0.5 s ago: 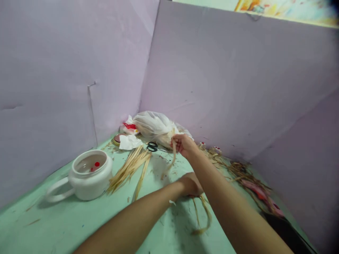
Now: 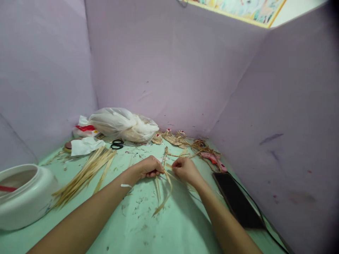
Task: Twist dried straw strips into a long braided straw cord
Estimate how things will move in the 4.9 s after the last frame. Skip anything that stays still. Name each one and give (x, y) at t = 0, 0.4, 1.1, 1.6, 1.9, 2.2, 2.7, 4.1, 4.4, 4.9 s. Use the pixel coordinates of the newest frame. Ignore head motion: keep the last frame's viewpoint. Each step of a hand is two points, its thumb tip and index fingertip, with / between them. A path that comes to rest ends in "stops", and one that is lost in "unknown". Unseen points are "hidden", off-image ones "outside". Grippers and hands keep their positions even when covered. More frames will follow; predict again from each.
dried straw strip: (190, 190) (194, 195) (190, 194) (188, 193) (189, 195) (187, 189) (149, 203) (139, 229) (144, 202) (147, 213)
left hand: (163, 171)/(161, 174) (165, 172)/(161, 174) (165, 173)/(162, 175) (166, 173)/(163, 176) (163, 174)/(163, 177) (164, 173)/(165, 176) (167, 170)/(166, 173) (173, 187)/(175, 186) (166, 174)/(168, 174) (164, 181)/(168, 181)
right hand: (176, 169)/(173, 170) (174, 178)/(168, 174) (168, 172)/(169, 174) (168, 174)/(169, 175) (169, 177)/(168, 176) (169, 174)/(170, 174) (166, 170)/(170, 169) (169, 177)/(169, 176) stops

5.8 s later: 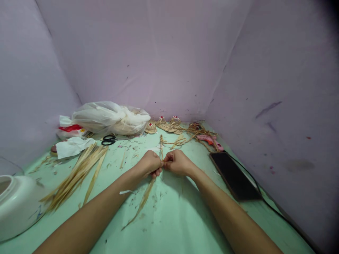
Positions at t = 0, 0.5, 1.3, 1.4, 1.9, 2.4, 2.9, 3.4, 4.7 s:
dried straw strip: (144, 199) (142, 200) (142, 198) (142, 198) (141, 196) (137, 197) (156, 211) (190, 186) (183, 205)
left hand: (162, 165)/(162, 168) (161, 167)/(162, 169) (162, 166)/(161, 167) (161, 167)/(161, 169) (160, 165)/(159, 169) (155, 169)/(155, 171) (165, 177)/(167, 173) (162, 162)/(163, 165) (162, 168)/(159, 167)
right hand: (164, 166)/(165, 168) (163, 170)/(163, 171) (158, 167)/(160, 167) (159, 167)/(161, 167) (165, 161)/(165, 166) (161, 164)/(163, 165) (166, 166)/(164, 164) (161, 165)/(163, 167) (168, 170)/(169, 173)

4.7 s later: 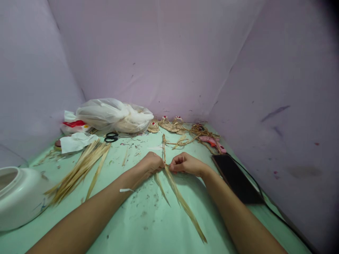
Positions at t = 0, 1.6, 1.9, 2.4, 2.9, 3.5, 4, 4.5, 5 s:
dried straw strip: (184, 205) (179, 201) (181, 207) (181, 207) (175, 205) (172, 207) (173, 208) (178, 210) (179, 204)
dried straw strip: hidden (183, 156) (193, 185) (191, 179) (193, 177) (195, 202) (182, 206) (172, 207) (187, 201)
right hand: (170, 170)/(171, 172) (179, 151)/(176, 152) (186, 172)/(183, 169) (171, 160)/(167, 160) (174, 162)/(167, 164) (167, 165)/(164, 166) (167, 166)/(167, 166) (164, 168)/(165, 167) (173, 159)/(175, 160)

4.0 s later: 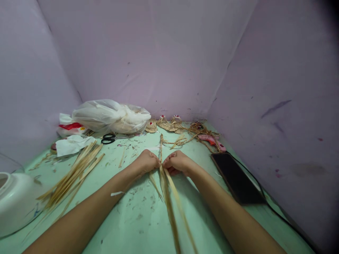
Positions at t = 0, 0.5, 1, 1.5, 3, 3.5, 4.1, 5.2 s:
dried straw strip: (170, 210) (175, 213) (177, 207) (178, 209) (184, 210) (199, 194) (191, 193) hidden
dried straw strip: (180, 208) (169, 209) (185, 203) (177, 206) (132, 208) (128, 201) (127, 204) (161, 170)
left hand: (159, 166)/(159, 168) (159, 166)/(155, 169) (161, 164)/(161, 167) (162, 165)/(162, 168) (159, 168)/(157, 172) (163, 163)/(161, 168) (160, 165)/(158, 170) (176, 189)/(175, 190)
right hand: (165, 167)/(164, 167) (161, 169)/(162, 168) (171, 159)/(172, 160) (165, 165)/(165, 167) (166, 166)/(161, 171) (164, 168)/(164, 167) (162, 164)/(163, 167) (170, 166)/(168, 166)

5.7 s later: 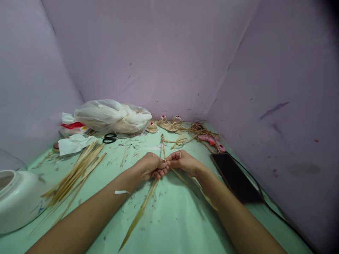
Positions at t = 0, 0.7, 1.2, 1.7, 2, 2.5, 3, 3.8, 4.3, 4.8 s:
dried straw strip: (142, 210) (139, 205) (137, 202) (136, 203) (134, 206) (142, 212) (189, 215) hidden hidden hidden
left hand: (168, 166)/(168, 169) (167, 165)/(168, 169) (167, 167)/(167, 168) (167, 168)/(166, 170) (164, 171)/(164, 174) (164, 174)/(165, 178) (170, 175)/(165, 179) (164, 171)/(164, 172) (163, 171)/(161, 171) (161, 171)/(160, 173)
right hand: (167, 167)/(166, 167) (170, 165)/(170, 168) (167, 178)/(165, 174) (168, 167)/(167, 169) (168, 166)/(170, 168) (168, 168)/(168, 169) (171, 168)/(171, 168) (170, 168)/(172, 172) (162, 178)/(162, 181) (162, 168)/(162, 170)

